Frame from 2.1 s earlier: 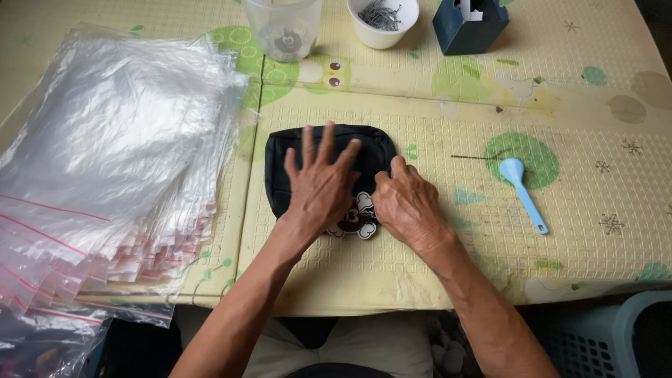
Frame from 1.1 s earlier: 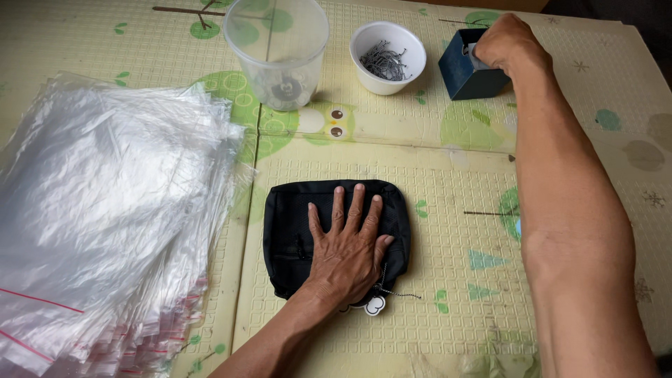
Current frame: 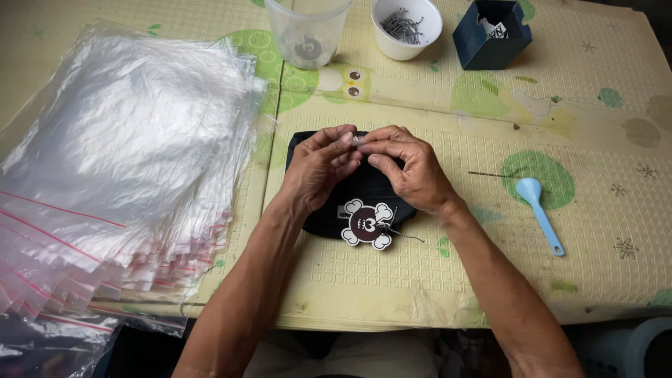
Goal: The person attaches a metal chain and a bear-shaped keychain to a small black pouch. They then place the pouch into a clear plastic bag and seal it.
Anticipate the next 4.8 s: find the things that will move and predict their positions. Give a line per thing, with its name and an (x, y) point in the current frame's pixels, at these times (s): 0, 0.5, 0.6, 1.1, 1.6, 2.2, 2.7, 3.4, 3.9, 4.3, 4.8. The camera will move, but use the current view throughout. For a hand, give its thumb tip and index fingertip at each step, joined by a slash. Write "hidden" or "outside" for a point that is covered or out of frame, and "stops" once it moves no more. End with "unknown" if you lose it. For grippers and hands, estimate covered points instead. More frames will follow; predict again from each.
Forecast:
small black pouch with bear tag: (355, 185) (355, 185) (355, 185) (355, 185) (355, 185) (355, 185) (355, 185) (355, 185) (358, 189) (391, 195) (388, 194)
white NAWRI label sticker: (357, 141) (353, 144) (356, 148) (361, 157) (375, 157) (362, 147) (362, 166) (344, 168) (350, 170) (385, 177) (382, 178)
left hand: (352, 136)/(354, 133) (360, 143)/(347, 131) (364, 148)/(351, 135) (356, 146)/(351, 132) (368, 155)/(360, 138) (351, 163)/(351, 150) (347, 166)/(350, 153) (325, 154)/(328, 145) (302, 143)/(294, 133) (142, 138)/(135, 140) (150, 126)/(147, 140)
right hand: (369, 153)/(359, 147) (379, 147)/(383, 141) (379, 147)/(383, 140) (368, 162)/(374, 149) (388, 146)/(387, 139) (375, 155)/(386, 146) (372, 166)/(369, 155) (349, 188)/(347, 179) (377, 178)/(387, 150) (410, 188)/(420, 161) (409, 187)/(419, 163)

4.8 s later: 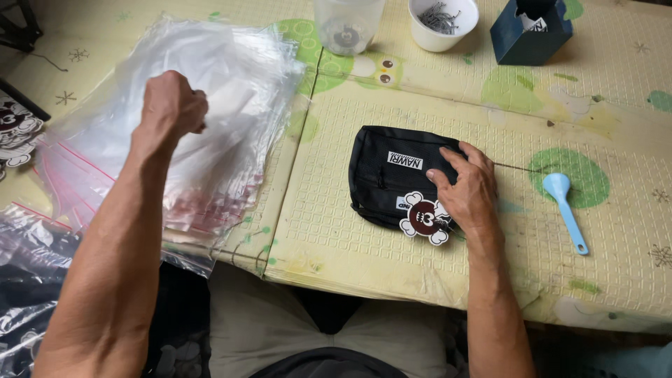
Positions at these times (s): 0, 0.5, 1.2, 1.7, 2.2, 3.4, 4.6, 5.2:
small black pouch with bear tag: (410, 178) (423, 187) (444, 196) (448, 197) (448, 197) (448, 197) (454, 204) (453, 222)
white NAWRI label sticker: (404, 161) (420, 169) (440, 179) (437, 180) (437, 180) (437, 180) (446, 185) (447, 201)
clear zip bag with red seal line: (178, 126) (268, 137) (296, 159) (296, 159) (319, 162) (324, 155) (342, 150) (333, 155)
light blue plastic spoon: (565, 208) (565, 208) (565, 208) (560, 207) (556, 195) (564, 196) stops
left hand: (202, 99)/(199, 112) (313, 151)/(304, 130) (326, 151)/(329, 147) (328, 154)/(331, 150) (353, 142)/(345, 158) (352, 134)/(352, 139) (381, 192)/(359, 159) (367, 151)/(362, 155)
right hand: (430, 173)/(442, 151) (443, 182)/(457, 161) (462, 194)/(481, 175) (557, 225)/(569, 226) (553, 208)/(577, 202) (369, 151)/(393, 115) (488, 207)/(534, 202) (501, 249)/(527, 226)

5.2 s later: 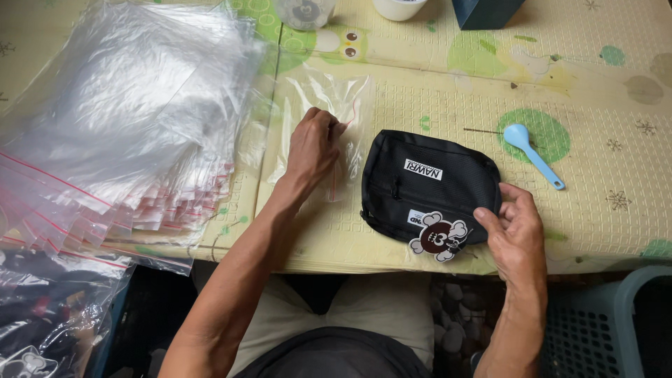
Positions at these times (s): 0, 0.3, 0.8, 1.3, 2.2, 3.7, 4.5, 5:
small black pouch with bear tag: (430, 189) (421, 206) (418, 182) (386, 151) (378, 148) (299, 103) (314, 112) (296, 108)
white NAWRI label sticker: (423, 169) (410, 185) (410, 164) (380, 135) (369, 130) hidden (315, 97) (294, 92)
clear zip bag with red seal line: (304, 134) (304, 129) (311, 127) (314, 117) (314, 115) (319, 115) (325, 129) (317, 126)
left hand: (339, 127)/(335, 131) (343, 120)/(337, 126) (351, 135)/(344, 138) (362, 140)/(345, 127) (325, 178)/(330, 168) (369, 199)/(371, 191) (326, 188)/(322, 162) (348, 217)/(354, 198)
right hand: (477, 209)/(500, 184) (473, 212)/(490, 181) (468, 196)/(488, 173) (432, 171)/(443, 155) (380, 223)/(397, 184) (377, 133)/(381, 121) (371, 138)/(378, 133) (407, 125)/(429, 109)

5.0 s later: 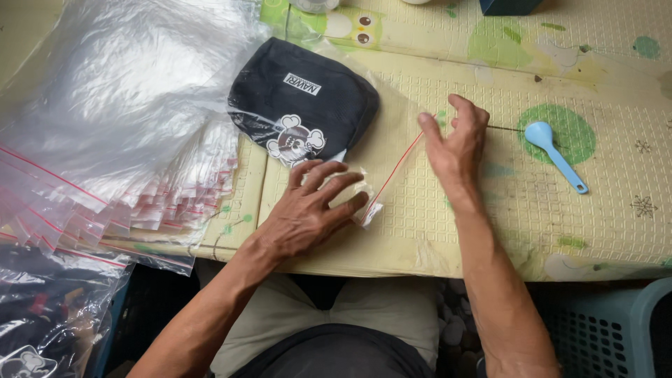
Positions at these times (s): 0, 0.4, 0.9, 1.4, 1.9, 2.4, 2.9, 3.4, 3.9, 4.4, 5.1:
small black pouch with bear tag: (303, 101) (315, 128) (326, 157) stops
white NAWRI label sticker: (302, 84) (308, 108) (314, 140) (302, 140) (299, 140) (300, 141) (302, 141) (303, 141) (309, 141) stops
clear zip bag with red seal line: (326, 121) (337, 138) (349, 163) stops
left hand: (356, 219)/(363, 199) (389, 233)/(389, 237) (434, 107)/(425, 103) (439, 100)/(430, 104) (431, 105)/(436, 100) (430, 102)/(435, 99) (437, 97)/(438, 98) (444, 99)/(435, 103) (436, 99)/(436, 105) (419, 97)/(438, 107) (416, 98)/(437, 108)
right hand: (422, 121)/(446, 104) (430, 106)/(431, 109) (438, 108)/(448, 100) (441, 105)/(445, 101) (442, 98)/(442, 103) (440, 101)/(441, 105) (436, 104)/(437, 108) (435, 107)/(439, 120) (437, 121)/(438, 130) (441, 152)/(438, 161) (445, 209)/(436, 215)

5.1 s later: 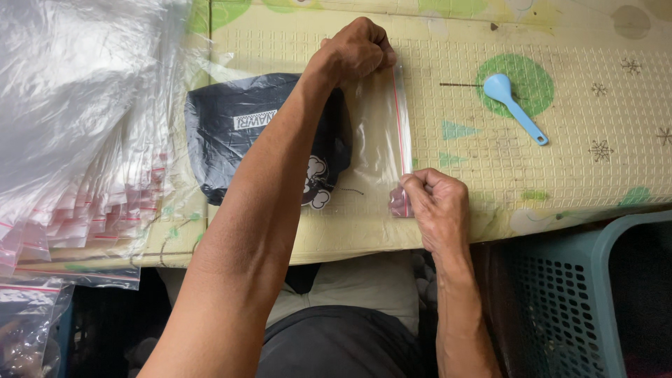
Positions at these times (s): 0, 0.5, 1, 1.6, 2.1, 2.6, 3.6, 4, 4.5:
clear zip bag with red seal line: (299, 136) (300, 139) (302, 139) (299, 142) (299, 142) (290, 145) (295, 150) (298, 146) (298, 145)
left hand: (364, 61)/(388, 69) (363, 65)/(388, 72) (395, 51)/(386, 73) (346, 114)/(339, 84) (324, 107)/(307, 57) (284, 132)/(248, 87) (225, 161)/(172, 138) (364, 212)/(368, 168) (415, 247)/(421, 218)
right hand: (405, 179)/(396, 187) (408, 210)/(400, 220) (435, 202)/(425, 204) (337, 118)/(366, 79) (340, 115)/(370, 70) (310, 167)/(342, 103) (392, 109)/(408, 100) (398, 91)/(414, 82) (395, 90)/(410, 83)

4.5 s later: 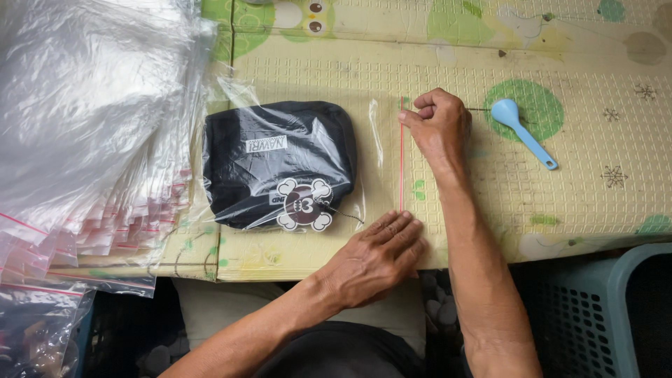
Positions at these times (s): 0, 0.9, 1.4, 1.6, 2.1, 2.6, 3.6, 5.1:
left hand: (418, 269)/(425, 240) (385, 107)/(389, 100) (394, 95)/(394, 98) (397, 95)/(398, 96) (397, 85)/(397, 72) (397, 95)/(401, 69) (397, 93)/(390, 74) (386, 94)/(385, 67)
right hand: (402, 114)/(418, 107) (396, 123)/(410, 109) (405, 100)/(410, 98) (405, 100)/(405, 104) (401, 106)/(400, 111) (399, 104)/(400, 111) (399, 103)/(400, 110) (399, 110)/(400, 116)

